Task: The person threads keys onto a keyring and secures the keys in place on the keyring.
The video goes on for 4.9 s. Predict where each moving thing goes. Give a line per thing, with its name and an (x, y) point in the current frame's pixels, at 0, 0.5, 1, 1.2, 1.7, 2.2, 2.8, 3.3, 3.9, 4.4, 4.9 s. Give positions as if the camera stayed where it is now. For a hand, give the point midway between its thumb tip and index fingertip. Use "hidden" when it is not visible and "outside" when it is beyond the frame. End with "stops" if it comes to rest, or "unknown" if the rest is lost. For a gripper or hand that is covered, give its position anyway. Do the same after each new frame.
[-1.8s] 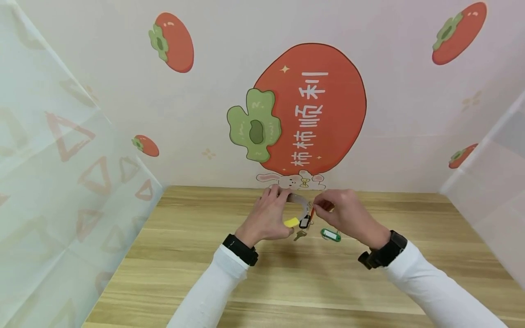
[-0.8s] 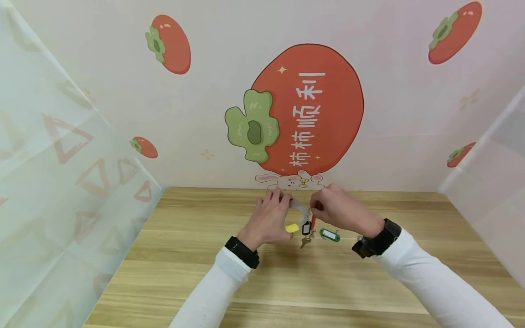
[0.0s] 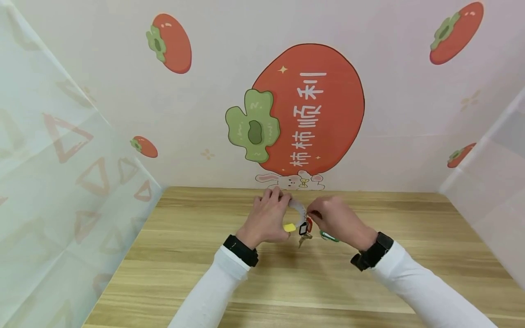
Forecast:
key with red tag: (309, 224) (309, 221) (311, 225) (311, 223) (312, 221) (307, 220) (306, 218) (304, 217) stops
right hand: (305, 217) (307, 213) (304, 216) (305, 215) (306, 215) (305, 213) (306, 212) (323, 211) (344, 223) (358, 234) (357, 242)

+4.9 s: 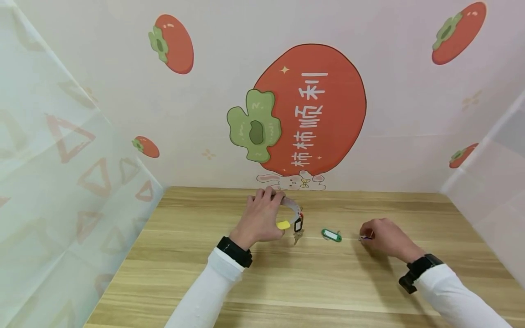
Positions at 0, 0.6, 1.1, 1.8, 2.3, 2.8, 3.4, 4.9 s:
key with blue tag: (367, 238) (369, 241) (372, 243) (367, 238) (370, 227) (356, 218) (337, 218) (313, 213)
right hand: (359, 242) (370, 241) (377, 245) (375, 237) (366, 218) (354, 206) (333, 205) (312, 201)

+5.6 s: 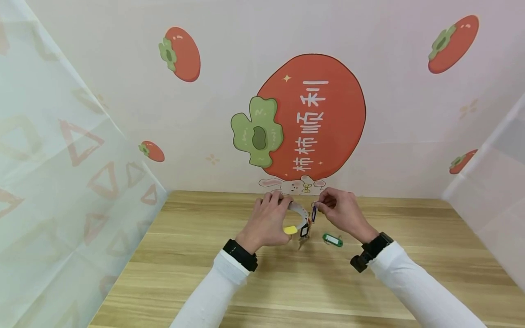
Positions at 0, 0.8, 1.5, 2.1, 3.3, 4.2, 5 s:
right hand: (314, 206) (306, 210) stops

